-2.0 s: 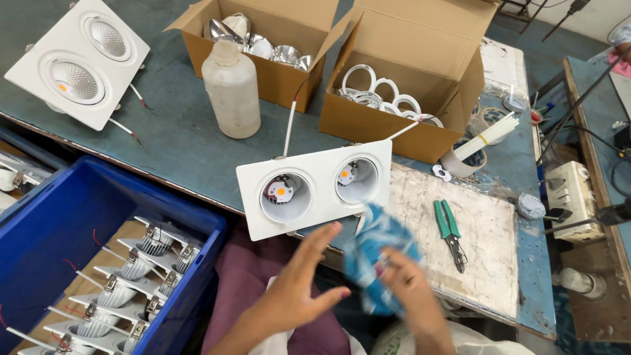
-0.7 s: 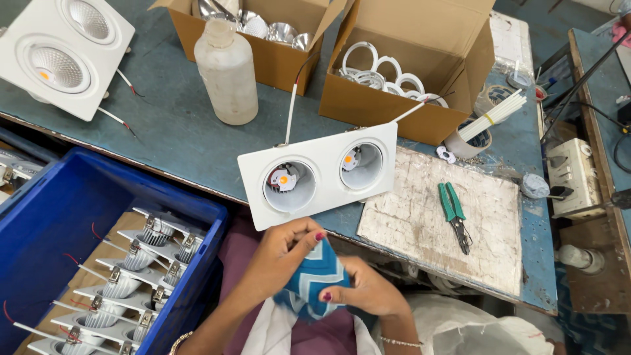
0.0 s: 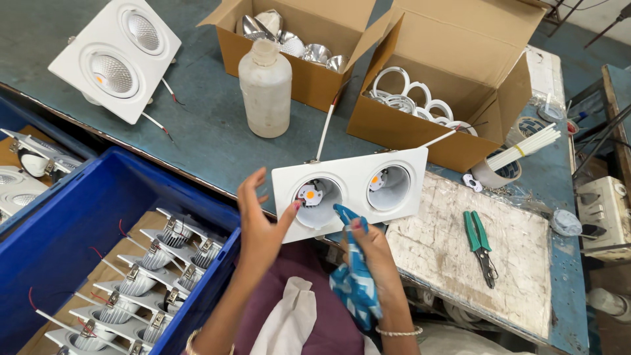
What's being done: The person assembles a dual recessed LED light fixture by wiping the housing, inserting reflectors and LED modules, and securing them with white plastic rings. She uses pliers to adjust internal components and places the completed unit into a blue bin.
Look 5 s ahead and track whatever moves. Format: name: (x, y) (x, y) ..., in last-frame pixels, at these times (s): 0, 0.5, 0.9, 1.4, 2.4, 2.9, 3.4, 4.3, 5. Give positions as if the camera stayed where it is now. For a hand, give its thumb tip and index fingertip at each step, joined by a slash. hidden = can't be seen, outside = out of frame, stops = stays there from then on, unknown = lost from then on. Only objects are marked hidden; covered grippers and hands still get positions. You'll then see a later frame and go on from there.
white dual LED light fixture: (350, 193) (349, 188) (349, 184) (348, 181) (353, 186) (356, 189) (359, 190) (363, 183) (362, 184)
blue patterned cloth: (356, 276) (331, 254) (323, 235) (322, 248) (357, 262) (405, 218) (414, 208) (384, 220) (397, 212)
left hand: (296, 206)/(265, 171) (296, 200)/(298, 172) (296, 197)/(298, 175) (294, 194)/(295, 164) (299, 200)/(298, 180) (306, 202)/(305, 182) (309, 206)/(309, 182) (316, 209)/(311, 187) (316, 212)/(309, 187)
right hand: (347, 225)/(343, 232) (319, 211)/(322, 215) (312, 210)/(315, 209) (305, 213)/(313, 208) (353, 228)/(346, 236) (413, 199)/(406, 187) (404, 198)/(395, 190) (379, 186)/(379, 175) (394, 187)/(395, 191)

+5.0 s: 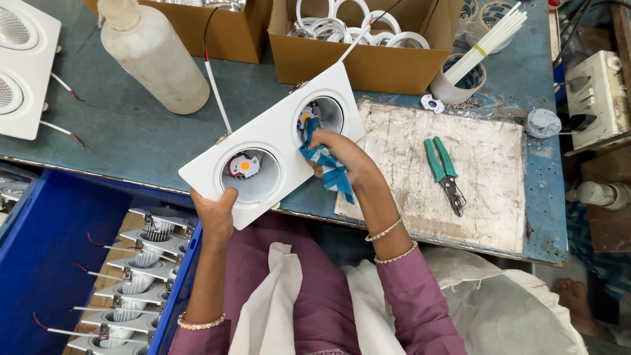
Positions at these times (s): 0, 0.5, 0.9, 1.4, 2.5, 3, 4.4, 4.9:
white dual LED light fixture: (277, 146) (278, 155) (277, 164) (278, 172) stops
blue patterned cloth: (327, 166) (421, 197) (453, 197) (448, 170) (448, 170) (443, 154) (406, 6) (406, 6)
left hand: (233, 190)/(219, 164) (227, 191)/(221, 165) (219, 191)/(215, 166) (162, 145)/(135, 114) (241, 3)/outside outside outside outside
right hand: (312, 141)/(316, 145) (438, 164)/(421, 171) (452, 165)/(470, 155) (381, 160)/(374, 167) (378, 152)/(375, 161) (431, 170)/(442, 147) (413, 156)/(413, 153) unknown

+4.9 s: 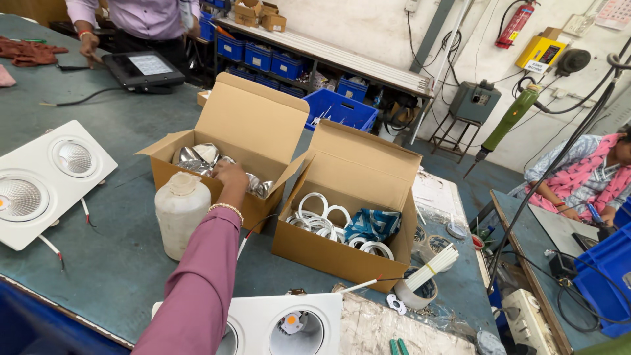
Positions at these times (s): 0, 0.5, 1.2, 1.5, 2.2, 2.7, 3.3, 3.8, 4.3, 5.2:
white dual LED light fixture: (260, 336) (260, 336) (260, 336) (260, 336) (260, 336) (260, 336) (260, 336) (260, 336) (242, 347) (245, 345)
silver reflector cup: hidden hidden (388, 262) outside outside outside outside outside (291, 343) (292, 340)
silver reflector cup: hidden hidden (373, 217) (398, 342) outside outside stops
left hand: (243, 171)/(234, 160) (242, 164)/(236, 153) (382, 248)/(391, 235) outside outside/(385, 347) outside outside (282, 293)/(273, 270) (283, 287)/(271, 282) (283, 283)/(272, 282)

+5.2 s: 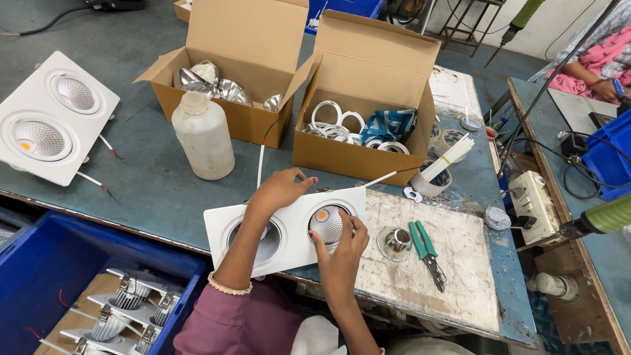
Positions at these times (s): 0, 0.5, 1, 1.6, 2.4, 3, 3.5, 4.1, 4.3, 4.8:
white dual LED light fixture: (291, 232) (290, 234) (293, 229) (293, 226) (294, 228) (293, 225) (294, 230) (305, 226) stops
silver reflector cup: (328, 225) (328, 227) (330, 217) (330, 214) (329, 216) (329, 213) (333, 208) stops
silver reflector cup: (395, 243) (395, 243) (395, 243) (395, 243) (395, 243) (395, 243) (391, 242) (353, 249) (305, 241) (277, 242)
left hand: (314, 181)/(303, 183) (315, 183)/(303, 184) (314, 179)/(305, 192) (313, 177)/(305, 189) (312, 177)/(305, 189) (311, 175)/(303, 184) (223, 199)/(222, 178) (251, 217)/(260, 202) (251, 218)/(261, 206) (225, 206)/(260, 209)
right hand: (310, 236)/(340, 211) (315, 240)/(341, 213) (317, 235)/(340, 202) (319, 230)/(342, 201) (316, 229)/(342, 202) (316, 225)/(345, 203) (376, 253)/(401, 225) (361, 261)/(369, 230) (311, 254)/(325, 246) (261, 264)/(287, 230)

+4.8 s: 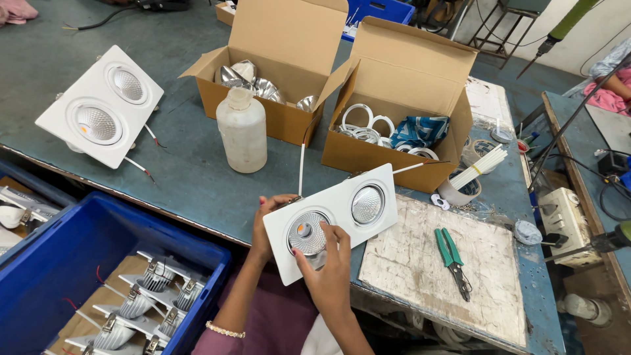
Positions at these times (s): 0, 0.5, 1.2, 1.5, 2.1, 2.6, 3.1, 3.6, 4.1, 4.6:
white dual LED light fixture: (335, 222) (336, 223) (335, 223) (335, 223) (335, 222) (336, 222) (337, 224) (331, 227) (318, 237) (310, 244)
silver reflector cup: (367, 205) (367, 205) (367, 205) (367, 205) (367, 205) (367, 205) (367, 205) (369, 219) (359, 252) (349, 273)
silver reflector cup: (310, 234) (310, 236) (307, 238) (308, 235) (307, 235) (308, 235) (310, 237) (297, 230) (284, 223) (268, 212)
left hand: (263, 196)/(293, 202) (276, 200)/(298, 204) (281, 200)/(299, 204) (281, 200)/(298, 204) (288, 204)/(301, 204) (300, 215)/(302, 209) (260, 231)/(267, 223) (319, 291)/(333, 278) (300, 241)/(313, 227) (286, 247)/(292, 227)
right hand: (295, 252)/(322, 222) (288, 250)/(316, 220) (296, 260)/(320, 220) (294, 256)/(322, 219) (297, 256)/(318, 220) (300, 251)/(321, 216) (347, 241)/(359, 225) (395, 206)/(393, 207) (399, 253)/(382, 250) (365, 258)/(347, 254)

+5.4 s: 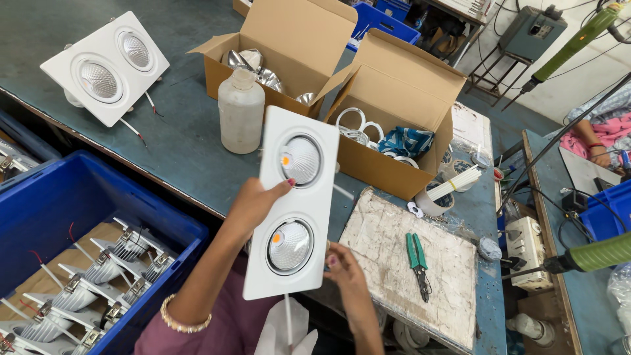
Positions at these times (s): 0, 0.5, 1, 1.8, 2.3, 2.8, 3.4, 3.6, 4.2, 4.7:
white dual LED light fixture: (293, 202) (312, 210) (307, 192) (300, 203) (317, 201) (320, 210) (319, 202) (321, 207) (317, 203) (317, 202)
silver reflector cup: (290, 247) (297, 237) (290, 212) (281, 224) (288, 232) (297, 224) (300, 218) (302, 224) (298, 216) (298, 218)
silver reflector cup: (300, 160) (336, 182) (332, 168) (327, 175) (352, 173) (350, 189) (344, 179) (347, 185) (343, 181) (342, 180)
left hand: (292, 184)/(291, 189) (325, 187)/(312, 193) (303, 183)/(286, 187) (257, 176)/(278, 190) (273, 205)/(296, 207) (256, 181)/(262, 173) (301, 191)/(292, 198) (304, 199)/(291, 199) (301, 194)/(289, 200) (302, 194)/(290, 200)
right hand: (331, 255)/(324, 248) (314, 251)/(309, 248) (306, 223)/(303, 229) (322, 216)/(315, 204) (340, 223)/(336, 210) (337, 227)/(332, 214) (328, 215)/(348, 207) (328, 221)/(347, 215) (376, 133)/(371, 138) (361, 150)/(357, 156)

